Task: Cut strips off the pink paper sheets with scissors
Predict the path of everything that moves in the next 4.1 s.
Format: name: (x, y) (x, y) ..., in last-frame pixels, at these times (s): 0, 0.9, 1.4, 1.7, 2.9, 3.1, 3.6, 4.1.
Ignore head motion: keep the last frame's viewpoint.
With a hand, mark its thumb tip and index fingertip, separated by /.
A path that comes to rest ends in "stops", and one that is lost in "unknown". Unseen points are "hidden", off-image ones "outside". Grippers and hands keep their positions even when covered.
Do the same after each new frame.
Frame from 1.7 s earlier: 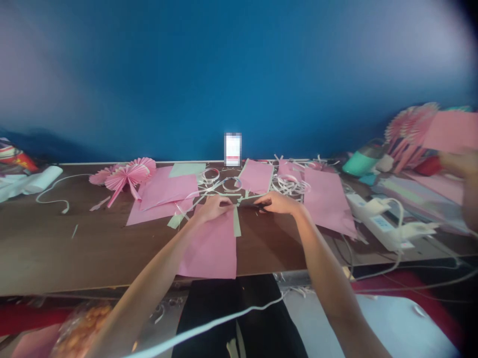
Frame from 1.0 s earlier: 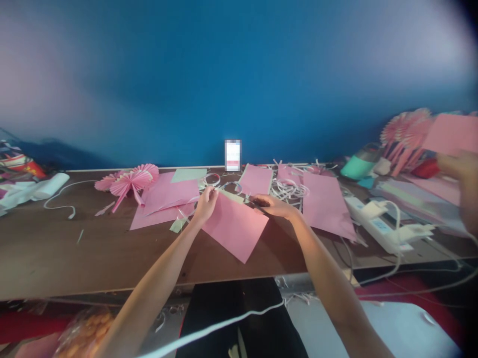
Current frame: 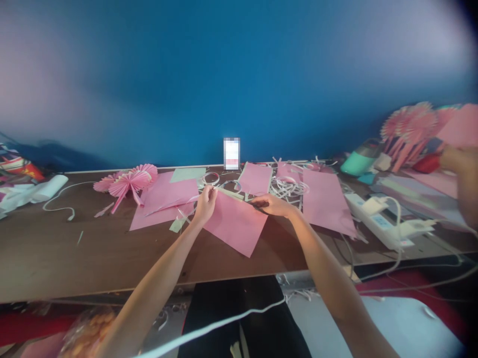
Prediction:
pink paper sheet: (237, 223) (238, 225) (239, 226) (239, 227) (241, 229) (239, 229) (238, 229) (240, 233)
left hand: (217, 190)/(217, 194) (222, 194)/(215, 200) (223, 194)/(216, 199) (225, 196)/(217, 200) (226, 197)/(225, 199) (225, 197)/(225, 198) (223, 196)/(222, 197) (226, 198)/(218, 204)

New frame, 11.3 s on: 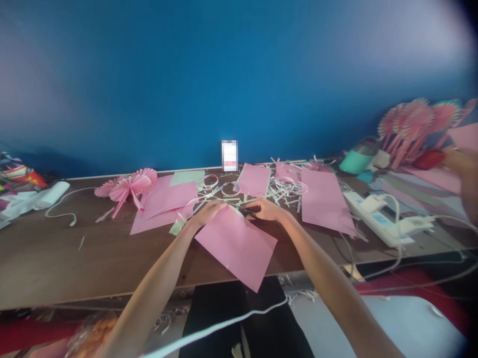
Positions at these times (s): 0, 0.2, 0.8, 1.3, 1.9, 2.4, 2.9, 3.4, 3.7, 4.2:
pink paper sheet: (238, 245) (237, 246) (237, 247) (239, 238) (247, 245) (247, 245) (247, 245) (247, 243) (244, 234) (241, 230)
black-handled scissors: (247, 209) (247, 209) (248, 208) (252, 194) (246, 205) (247, 204) (249, 197) (250, 196) (247, 202) (248, 197)
pale green paper strip: (237, 211) (237, 211) (238, 213) (233, 202) (232, 200) (232, 199) (230, 200) hidden hidden hidden
left hand: (226, 204)/(225, 212) (226, 204)/(223, 213) (226, 204)/(227, 212) (224, 203)/(231, 200) (231, 202)/(228, 194) (227, 200)/(226, 192) (217, 204)/(222, 203) (228, 213)/(225, 213) (227, 203)/(229, 203) (216, 195)/(215, 182)
right hand: (249, 218)/(244, 216) (249, 218)/(243, 216) (250, 218)/(241, 213) (255, 200)/(251, 190) (248, 209)/(240, 199) (251, 208)/(241, 198) (254, 203)/(247, 193) (252, 202)/(246, 194) (245, 211)/(241, 203) (247, 208)/(245, 199)

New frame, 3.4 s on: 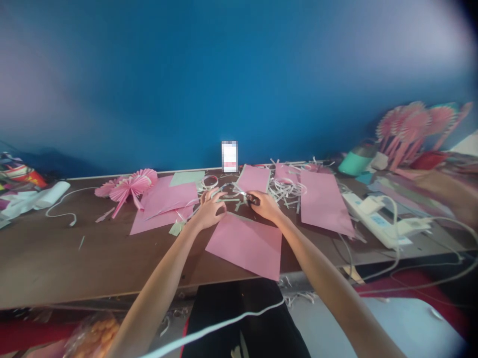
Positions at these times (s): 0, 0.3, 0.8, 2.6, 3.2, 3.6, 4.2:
pink paper sheet: (246, 244) (243, 234) (240, 231) hidden (231, 239) stops
left hand: (228, 213)/(224, 214) (226, 203)/(228, 203) (216, 196)/(215, 183) unknown
right hand: (251, 203)/(246, 195) (244, 211)/(240, 204) (247, 209)/(244, 200) (252, 200)/(247, 193) (250, 212)/(244, 206) stops

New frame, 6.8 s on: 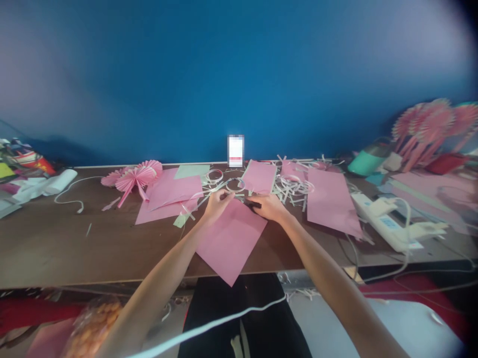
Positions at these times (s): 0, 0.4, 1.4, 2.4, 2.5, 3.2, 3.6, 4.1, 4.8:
black-handled scissors: (249, 203) (254, 198) (254, 195) (251, 197) (251, 197) (252, 197) (252, 196) (249, 199) (251, 196)
left hand: (234, 194)/(233, 199) (225, 189)/(228, 195) (218, 188)/(220, 192) (231, 207)/(228, 206) (231, 207)/(229, 205) (236, 207)/(231, 202) (237, 210)/(233, 204) unknown
right hand: (256, 206)/(246, 199) (257, 200)/(250, 188) (254, 201)/(250, 192) (251, 202)/(247, 196) (251, 202)/(247, 196) (251, 202)/(247, 195) (251, 201)/(248, 196) (247, 206)/(241, 196) (248, 204)/(245, 193)

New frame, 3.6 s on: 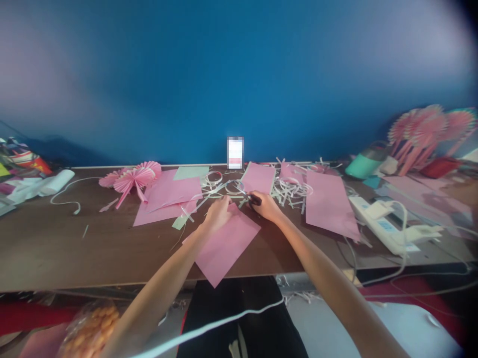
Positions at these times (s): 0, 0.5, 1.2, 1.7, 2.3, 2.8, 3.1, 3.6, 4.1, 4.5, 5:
pink paper sheet: (224, 243) (226, 243) (228, 244) (226, 246) (226, 246) (227, 245) (225, 246) (227, 246) (236, 192) (228, 186) (220, 183)
black-handled scissors: (251, 198) (248, 201) (250, 198) (248, 200) (249, 202) (250, 199) (255, 193) (248, 202) (274, 186) (268, 188) (259, 196)
right hand: (250, 204)/(247, 198) (246, 209)/(241, 198) (247, 206)/(244, 195) (245, 210)/(243, 200) (247, 211)/(241, 196) (248, 207)/(246, 194) (251, 199)/(251, 190) (245, 211)/(241, 199) (268, 186)/(272, 179) (263, 188)/(265, 180) (255, 200)/(253, 193)

